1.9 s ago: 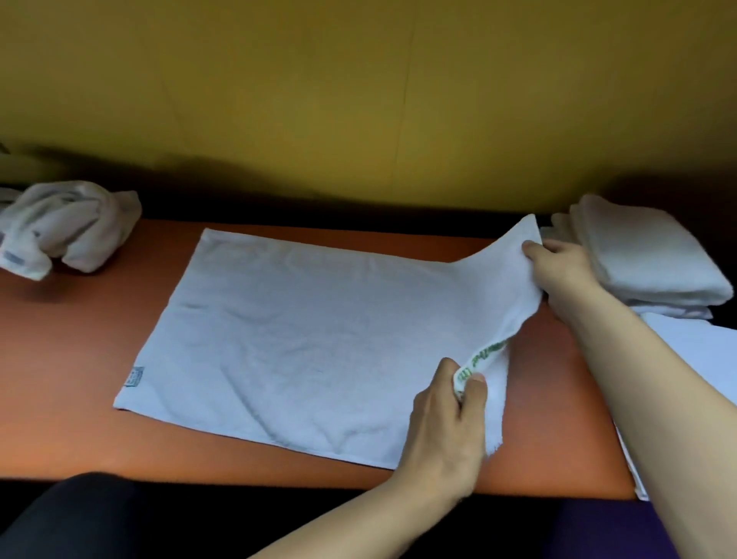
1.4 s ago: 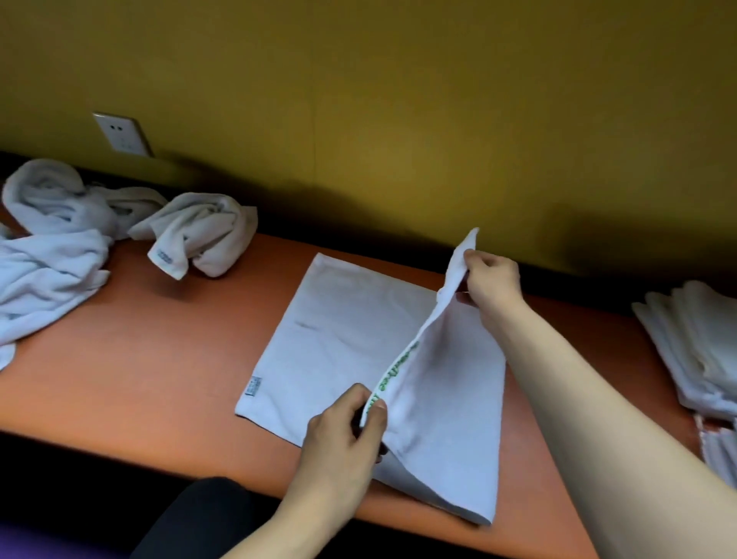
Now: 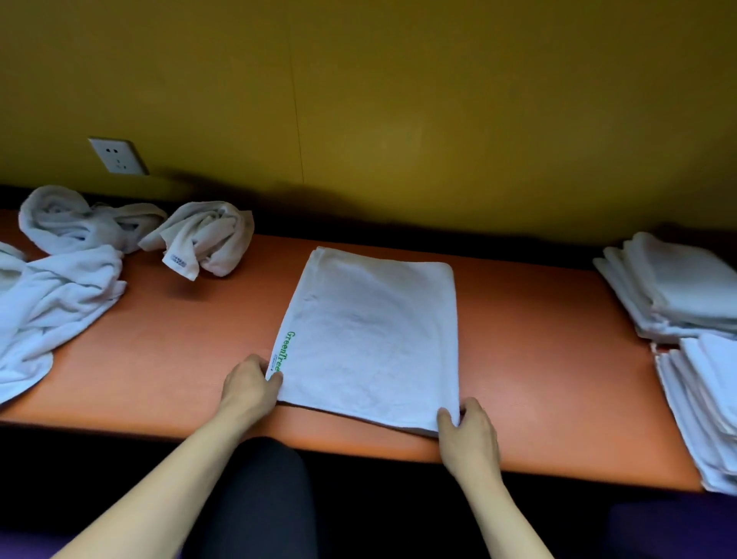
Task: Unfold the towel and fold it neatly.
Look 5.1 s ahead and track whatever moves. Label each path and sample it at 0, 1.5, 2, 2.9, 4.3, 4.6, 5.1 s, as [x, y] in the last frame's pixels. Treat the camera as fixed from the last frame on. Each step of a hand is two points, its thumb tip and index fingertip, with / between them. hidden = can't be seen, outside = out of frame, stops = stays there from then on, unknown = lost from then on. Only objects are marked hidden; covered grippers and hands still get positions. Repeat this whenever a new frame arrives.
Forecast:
white towel with green logo: [368, 342] [378, 361] [381, 368] [341, 351] [472, 369] [557, 361] [672, 277]
left hand: [277, 373]/[265, 372] [289, 314]/[284, 332] [337, 351]/[336, 336] [296, 369]/[284, 347] [470, 365]/[454, 330] [602, 363]/[568, 309] [710, 274]/[705, 252]
right hand: [444, 409]/[451, 413] [473, 309]/[468, 322] [467, 345]/[475, 349] [337, 336]/[338, 343] [534, 379]/[538, 371] [646, 371]/[675, 347] outside

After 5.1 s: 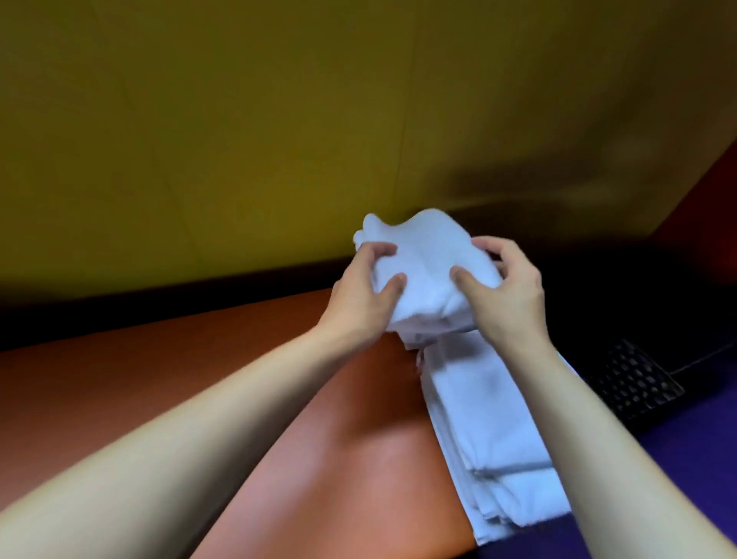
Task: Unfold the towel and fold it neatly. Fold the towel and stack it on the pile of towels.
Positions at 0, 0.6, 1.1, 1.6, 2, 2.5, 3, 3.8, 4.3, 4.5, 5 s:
white towel with green logo: [426, 271] [434, 254] [441, 256] stops
left hand: [401, 274]/[395, 249] [421, 291]/[419, 267] [344, 337]/[347, 304] [26, 476]/[75, 417] outside outside outside outside outside unknown
right hand: [455, 268]/[472, 243] [454, 277]/[454, 259] [387, 327]/[390, 294] [139, 417]/[152, 363] outside outside outside outside outside outside outside

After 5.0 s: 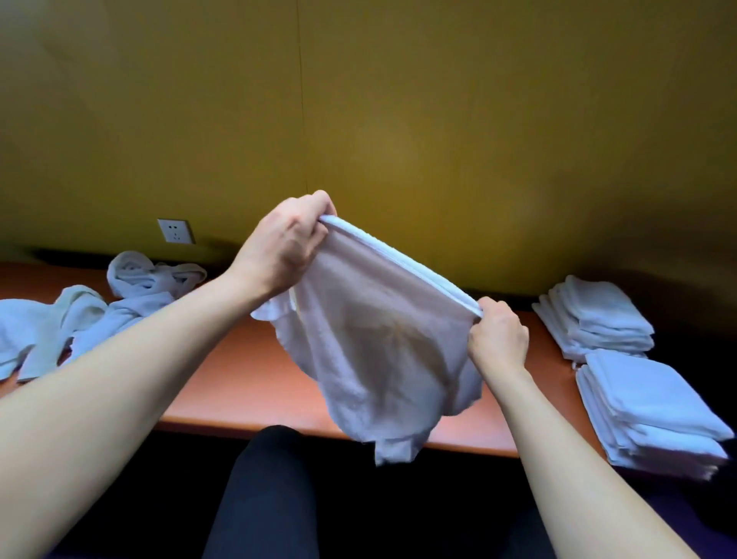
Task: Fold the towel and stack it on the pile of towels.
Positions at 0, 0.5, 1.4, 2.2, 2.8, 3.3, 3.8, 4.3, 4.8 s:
stained white towel with label: [374, 340] [365, 385] [367, 362] [371, 370] [372, 368] [388, 364] [382, 358] [347, 367] [324, 375]
left hand: [314, 223]/[325, 220] [217, 266]/[236, 258] [251, 285]/[257, 278] [363, 341]/[361, 329] [498, 433]/[498, 423] [515, 402]/[512, 397] [449, 373]/[454, 373] [322, 359]/[330, 366] [251, 375]/[258, 379]
right hand: [487, 325]/[477, 319] [559, 367]/[541, 358] [505, 317]/[501, 309] [467, 341]/[473, 327] [484, 329]/[497, 328] [502, 333]/[506, 328] [494, 308]/[492, 300] [380, 279]/[382, 270] [307, 278]/[313, 266]

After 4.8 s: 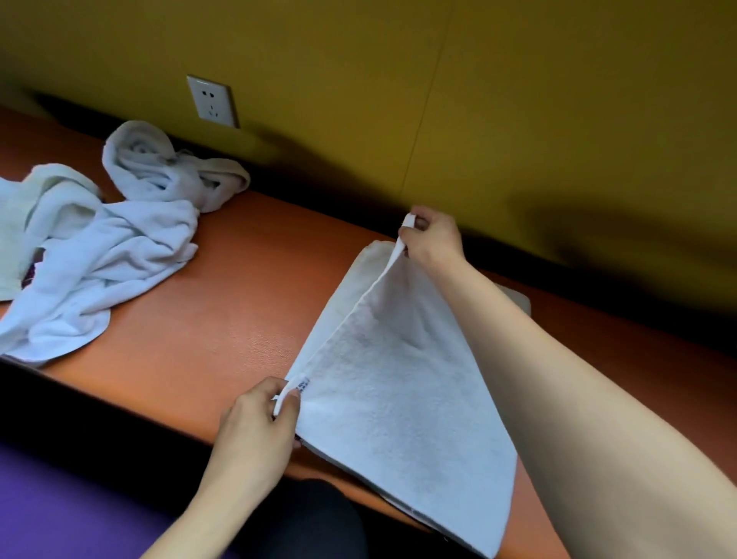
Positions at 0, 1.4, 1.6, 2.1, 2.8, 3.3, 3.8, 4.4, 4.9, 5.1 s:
stained white towel with label: [397, 386] [429, 446] [436, 464] [428, 422] [424, 396] [419, 396] [361, 373] [372, 380] [498, 449] [624, 511]
left hand: [294, 393]/[304, 403] [282, 507]/[294, 475] [283, 558]/[293, 495] [326, 363]/[309, 381] [371, 388]/[371, 361] [370, 408]/[374, 365] [295, 390]/[301, 365] [340, 391]/[316, 378] [467, 455]/[456, 392] [592, 514]/[600, 448]
right hand: [403, 229]/[414, 209] outside outside [571, 397]/[569, 407] [536, 418]/[540, 416] [511, 411]/[516, 422] [375, 354]/[366, 355] [424, 382]/[430, 386] [534, 468]/[524, 457] [665, 521]/[657, 509]

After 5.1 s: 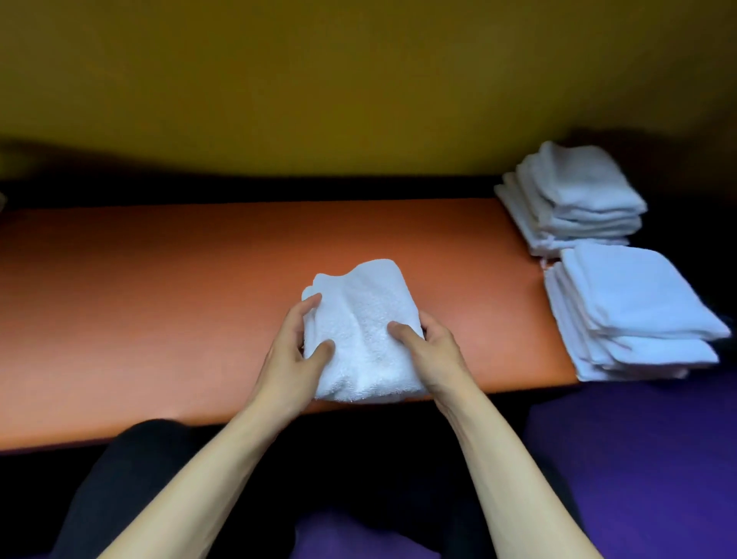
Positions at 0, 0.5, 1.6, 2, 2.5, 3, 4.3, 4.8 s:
stained white towel with label: [363, 332] [507, 311] [593, 272] [620, 270] stops
white towel with frayed edge: outside outside outside outside outside outside outside [147, 346]
left hand: [331, 343]/[325, 296] [546, 337]/[546, 289] [623, 316]/[633, 288] [566, 324]/[566, 298] [345, 359]/[348, 326] [79, 389]/[80, 359] [2, 372]/[30, 353] [158, 363]/[175, 336]
right hand: [391, 326]/[390, 321] [605, 299]/[607, 291] [672, 324]/[689, 292] [597, 327]/[608, 285] [411, 351]/[409, 306] [140, 346]/[127, 307] [109, 336]/[106, 317] [227, 292]/[228, 295]

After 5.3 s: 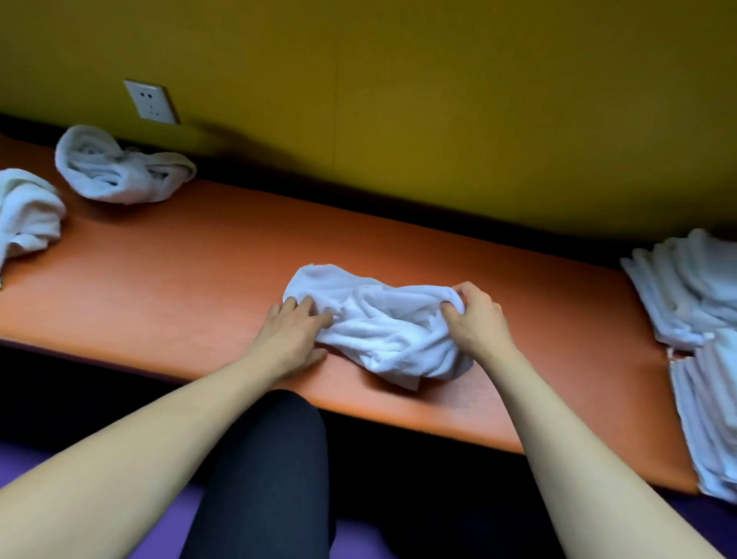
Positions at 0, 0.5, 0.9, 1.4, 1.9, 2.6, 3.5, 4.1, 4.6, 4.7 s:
white towel with frayed edge: [378, 323] [396, 342] [414, 314] [494, 381] [468, 420] [415, 332] [412, 325] [396, 322] [430, 316] [429, 317]
left hand: [326, 343]/[329, 325] [371, 271]/[390, 272] [344, 164]/[371, 155] [221, 14]/[233, 15] [69, 166]/[103, 142] [234, 205]/[249, 198] [312, 198]/[306, 187] [484, 357]/[490, 341] [541, 420]/[560, 420] [551, 422]/[569, 411]
right hand: [449, 305]/[446, 300] [379, 307]/[392, 306] [476, 312]/[529, 307] [675, 351]/outside outside [633, 279]/[626, 284] [586, 270]/[586, 270] [576, 296]/[574, 284] [583, 281]/[601, 292] [591, 285]/[596, 294]

